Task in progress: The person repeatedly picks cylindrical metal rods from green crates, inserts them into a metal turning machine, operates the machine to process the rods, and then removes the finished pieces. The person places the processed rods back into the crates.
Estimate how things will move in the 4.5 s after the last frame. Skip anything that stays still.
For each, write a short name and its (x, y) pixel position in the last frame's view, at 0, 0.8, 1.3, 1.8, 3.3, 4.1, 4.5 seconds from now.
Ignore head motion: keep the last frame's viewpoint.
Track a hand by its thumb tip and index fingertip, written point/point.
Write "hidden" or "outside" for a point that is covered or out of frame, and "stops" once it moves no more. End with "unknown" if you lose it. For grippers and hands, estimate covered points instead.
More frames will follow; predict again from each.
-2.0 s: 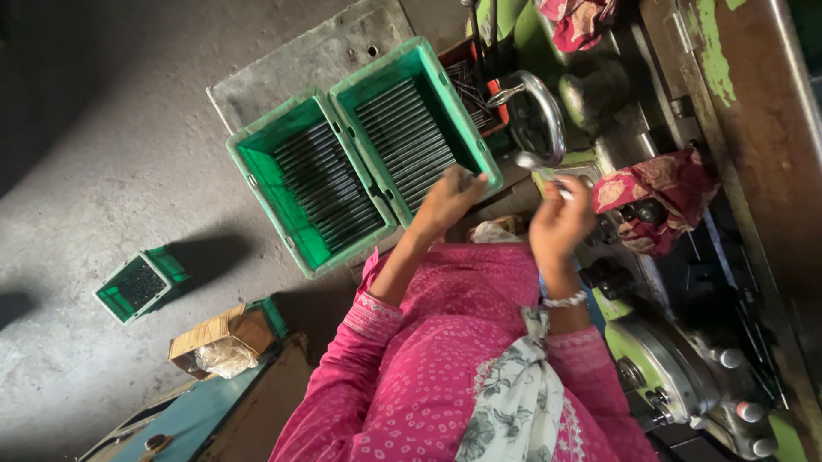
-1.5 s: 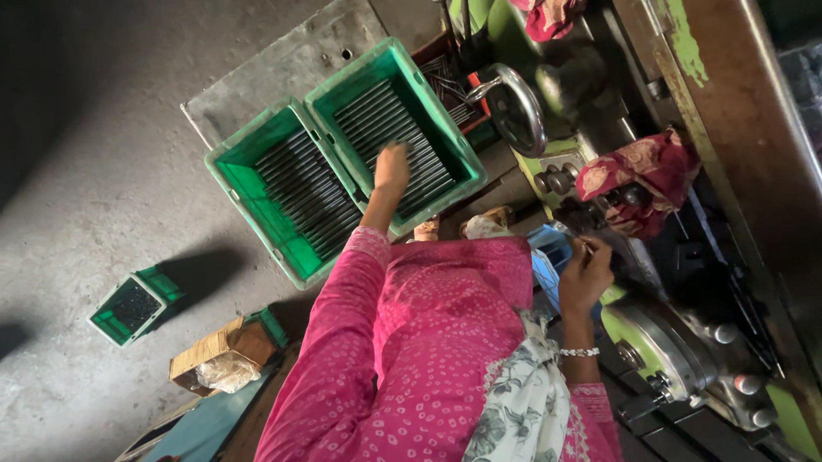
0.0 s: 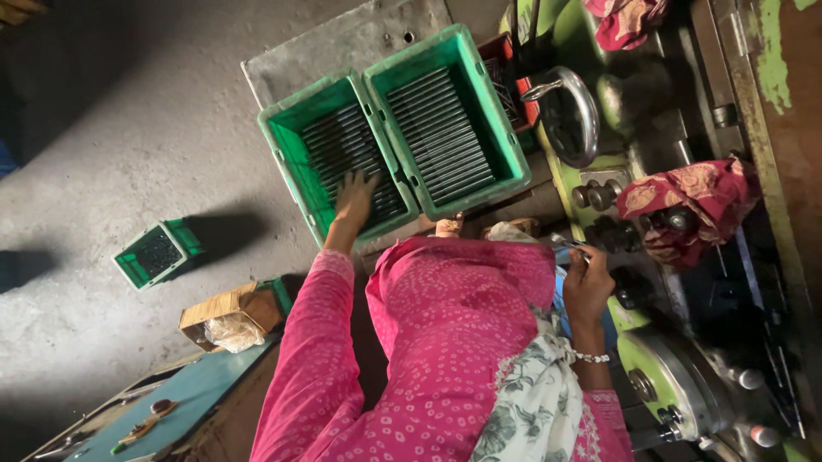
steel rod: (357, 184) (462, 178) (554, 251) (595, 283) outside outside outside
metal ring clamp (drive dog): (557, 239) (568, 221) (586, 233) (607, 283) outside outside outside
small metal wrench: (578, 252) (585, 233) (592, 251) (601, 290) outside hidden hidden
left hand: (368, 189)/(378, 173) (458, 173)/(471, 182) (566, 210)/(557, 232) (579, 299)/(592, 259) outside outside outside
right hand: (575, 249)/(581, 249) (586, 231)/(589, 229) (590, 248)/(602, 246) (614, 272)/(598, 285) outside outside outside

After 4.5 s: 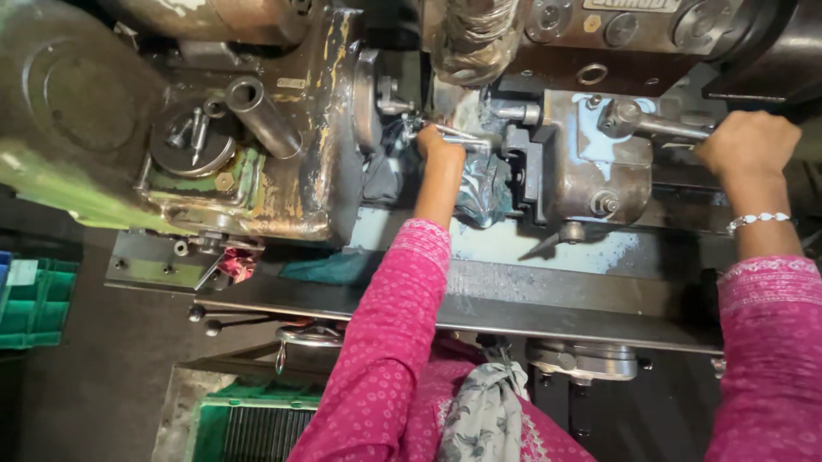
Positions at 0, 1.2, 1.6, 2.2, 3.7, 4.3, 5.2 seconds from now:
steel rod: (455, 132) (456, 116) (468, 109) (468, 109) hidden hidden hidden
steel rod: (456, 141) (447, 136) (419, 135) (253, 388) outside (248, 447) hidden
metal ring clamp (drive dog): (415, 121) (415, 116) (425, 107) (425, 107) hidden hidden hidden
metal ring clamp (drive dog): (410, 135) (405, 138) (398, 138) (202, 441) outside outside outside
small metal wrench: hidden hidden hidden hidden outside (420, 414) (411, 411)
tailstock lever with black knob: (681, 128) (683, 130) (700, 121) stops
left hand: (427, 114)/(431, 113) (425, 112)/(422, 108) (453, 131)/(446, 138) (296, 356)/(284, 360) outside (279, 439)/(268, 417) outside
right hand: (700, 148)/(731, 144) (701, 145)/(750, 110) (526, 366)/(528, 358) (485, 345)/(476, 339) outside (400, 414)/(413, 406) (402, 412)/(412, 404)

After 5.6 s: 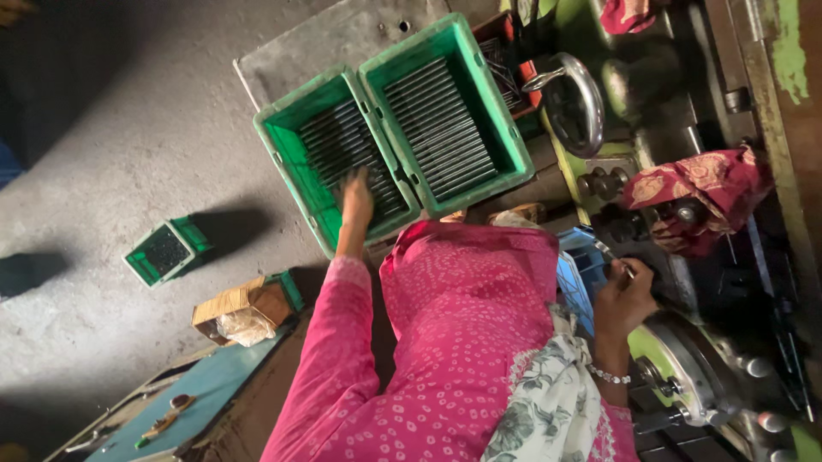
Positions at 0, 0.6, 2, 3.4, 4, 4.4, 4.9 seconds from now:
steel rod: (358, 177) (572, 210) (624, 255) outside outside outside outside
metal ring clamp (drive dog): (601, 248) (594, 190) (658, 256) outside outside outside outside
small metal wrench: (623, 267) (618, 208) (684, 300) outside outside outside outside
left hand: (368, 183)/(368, 167) (602, 203)/(604, 188) (634, 231)/(611, 260) outside outside outside outside
right hand: (618, 258)/(625, 260) (630, 219)/(624, 217) (682, 310)/(702, 310) outside outside outside outside

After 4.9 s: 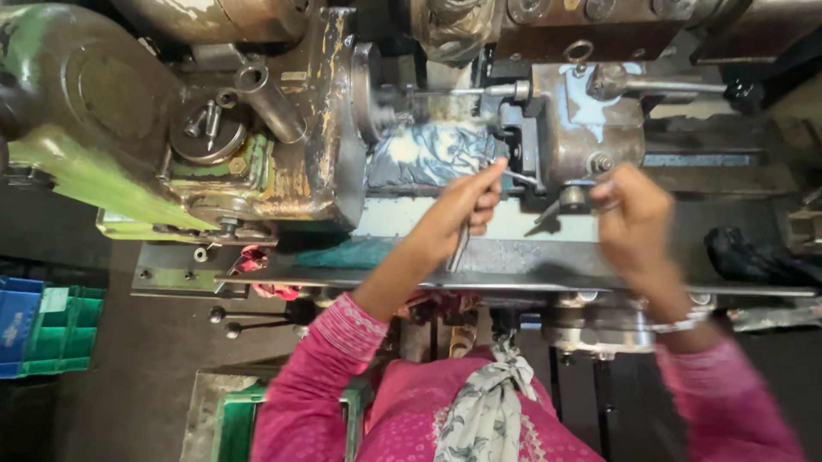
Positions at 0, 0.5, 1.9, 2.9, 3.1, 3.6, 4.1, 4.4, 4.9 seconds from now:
steel rod: (452, 92) (449, 96) (462, 130) (439, 123) (444, 122) (445, 111) (420, 127) (425, 115) (328, 389)
steel rod: (464, 235) (479, 125) (459, 116) (437, 109) (443, 109) (455, 96) (463, 94) (463, 94) hidden
metal ring clamp (drive dog): (411, 94) (411, 94) (424, 132) (403, 128) (405, 128) (407, 123) (402, 128) (388, 77) (318, 396)
metal ring clamp (drive dog): (492, 168) (443, 113) (432, 118) (414, 111) (416, 111) (414, 104) (419, 101) hidden hidden
small metal wrench: (584, 184) (672, 106) hidden hidden hidden hidden hidden hidden hidden
tailstock lever with black knob: (674, 87) (665, 88) (671, 99) (665, 100) (665, 104) (663, 102) (684, 86) (684, 86) hidden
left hand: (499, 164)/(491, 190) (464, 100)/(460, 102) (433, 111)/(437, 113) (418, 111)/(422, 110) (419, 111)/(423, 110) (420, 101)/(426, 100) (410, 114)/(415, 118) (408, 77)/(397, 84) (344, 373)/(335, 365)
right hand: (602, 184)/(602, 189) (700, 103)/(723, 90) (697, 109)/(724, 101) (688, 114)/(716, 104) (688, 116)/(716, 105) (689, 124)/(715, 118) outside (607, 300)/(606, 295) (436, 350)/(434, 349)

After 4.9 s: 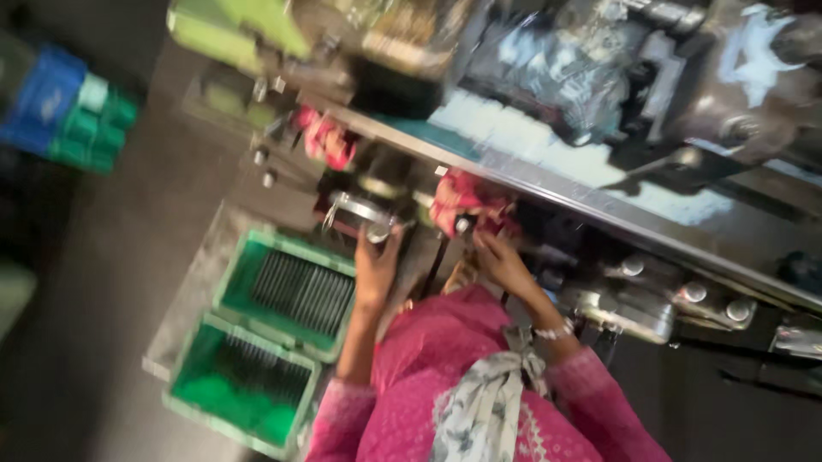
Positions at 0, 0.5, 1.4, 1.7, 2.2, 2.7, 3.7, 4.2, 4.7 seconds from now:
steel rod: (378, 236) (357, 279) (330, 268) (333, 269) (364, 293) (305, 260) hidden hidden hidden
steel rod: hidden hidden hidden hidden hidden hidden (276, 331) (341, 268) (356, 284)
metal ring clamp (drive dog): (378, 232) (356, 277) (335, 264) (335, 267) (339, 256) (470, 259) (421, 266) (371, 246) (362, 263)
small metal wrench: hidden (408, 280) (368, 246) (360, 248) (347, 257) (488, 260) (445, 260) (392, 245) (392, 273)
left hand: (397, 226)/(388, 218) (373, 273)/(357, 259) (337, 251)/(333, 258) (338, 253)/(341, 257) (344, 251)/(361, 259) (314, 264)/(311, 246) (286, 329)/(281, 319) (342, 261)/(342, 249) (345, 271)/(367, 267)
right hand: (477, 243)/(472, 243) (398, 258)/(396, 271) (372, 241)/(369, 246) (359, 234)/(374, 251) (344, 260)/(344, 254) (483, 259)/(487, 255) (447, 261)/(448, 258) (381, 244)/(387, 240) (384, 274)/(390, 268)

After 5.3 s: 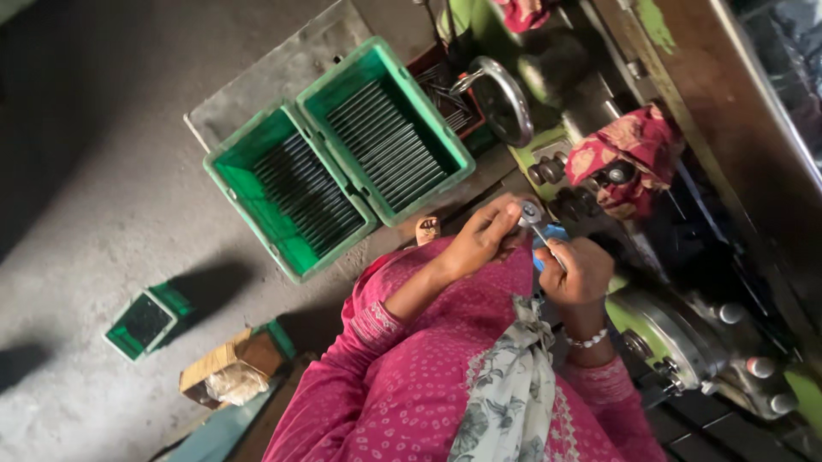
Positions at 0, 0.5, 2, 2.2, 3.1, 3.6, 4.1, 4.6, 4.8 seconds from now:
steel rod: (514, 227) (553, 273) (773, 209) outside outside outside outside outside outside
metal ring clamp (drive dog): (529, 213) (556, 271) outside outside outside outside outside outside outside
small metal wrench: (550, 246) (565, 289) outside outside outside hidden hidden hidden hidden
left hand: (518, 208)/(539, 208) (558, 290)/(564, 253) (795, 234)/(757, 231) outside/(817, 229) outside outside outside outside outside
right hand: (548, 242)/(556, 243) (575, 258)/(565, 271) outside outside outside outside outside outside outside

